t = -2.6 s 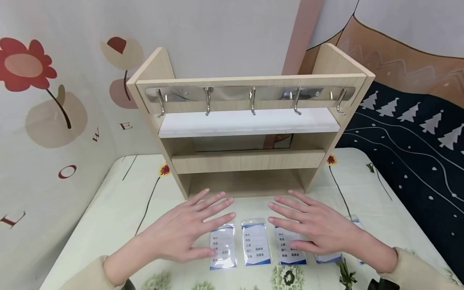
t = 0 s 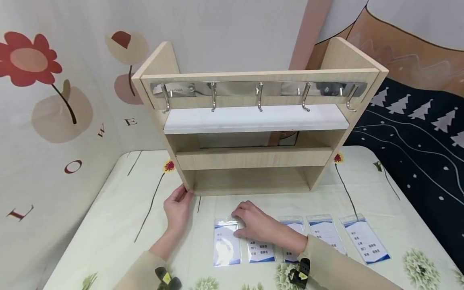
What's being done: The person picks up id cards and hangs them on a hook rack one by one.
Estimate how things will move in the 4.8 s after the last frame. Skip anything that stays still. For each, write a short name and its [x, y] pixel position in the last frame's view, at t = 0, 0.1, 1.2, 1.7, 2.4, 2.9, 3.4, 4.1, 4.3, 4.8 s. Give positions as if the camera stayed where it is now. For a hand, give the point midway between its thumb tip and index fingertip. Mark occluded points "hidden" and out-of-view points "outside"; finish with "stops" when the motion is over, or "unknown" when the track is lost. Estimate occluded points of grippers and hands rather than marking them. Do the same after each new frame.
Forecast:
white and blue ID card in clear sleeve: [227, 243] [227, 243] [227, 243] [228, 243] [231, 220] [232, 203] [232, 191] [226, 173] [224, 169] [219, 157]
right hand: [226, 226] [226, 226] [224, 225] [225, 222] [228, 206] [230, 192] [229, 179] [226, 161] [225, 157] [220, 148]

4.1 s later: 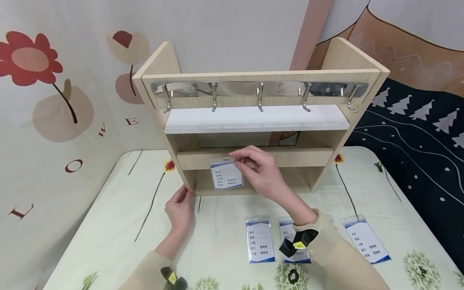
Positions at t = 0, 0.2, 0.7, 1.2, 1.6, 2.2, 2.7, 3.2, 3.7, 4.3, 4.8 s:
white and blue ID card in clear sleeve: [226, 173] [224, 169] [219, 158] [209, 149] [203, 146] [189, 139] [178, 136] [169, 131] stops
right hand: [226, 161] [225, 157] [221, 148] [213, 139] [205, 134] [189, 126] [178, 121] [171, 116] [169, 113] stops

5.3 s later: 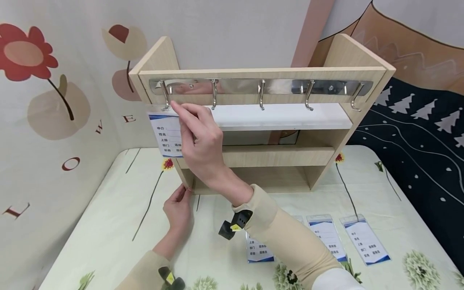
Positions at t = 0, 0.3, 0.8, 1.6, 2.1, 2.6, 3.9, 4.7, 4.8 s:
right hand: [169, 109] [171, 109] [186, 124] [223, 174] [241, 193] [248, 208] [254, 222] stops

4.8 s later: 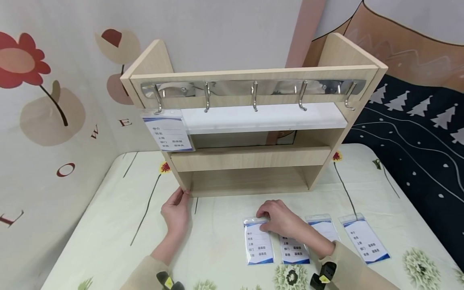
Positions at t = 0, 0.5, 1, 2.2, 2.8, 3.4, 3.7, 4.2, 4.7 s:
white and blue ID card in clear sleeve: [259, 242] [258, 241] [258, 242] [256, 241] [253, 232] [248, 224] [247, 223] [244, 216] [236, 201]
right hand: [252, 223] [252, 225] [252, 226] [249, 221] [247, 213] [245, 207] [243, 206] [240, 199] [234, 187]

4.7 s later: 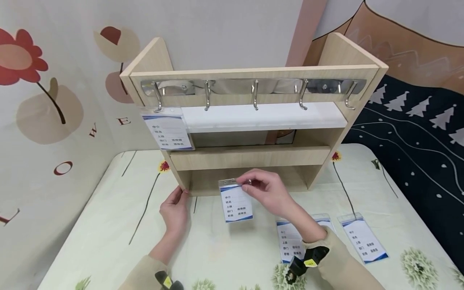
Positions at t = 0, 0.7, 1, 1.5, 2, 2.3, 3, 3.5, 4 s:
white and blue ID card in clear sleeve: [236, 200] [235, 185] [232, 180] [224, 168] [215, 155] [211, 149] [207, 137] stops
right hand: [234, 186] [233, 171] [230, 166] [227, 153] [217, 138] [213, 132] [208, 116] [207, 112] [207, 112]

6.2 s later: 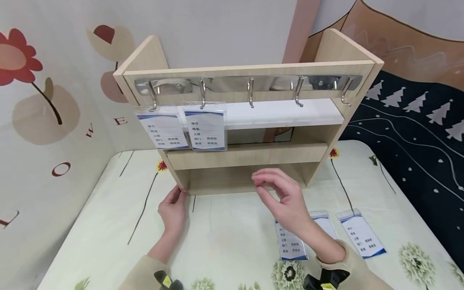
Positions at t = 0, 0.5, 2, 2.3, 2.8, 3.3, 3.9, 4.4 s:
right hand: [249, 186] [262, 203] [295, 217] [294, 218] [286, 219] stops

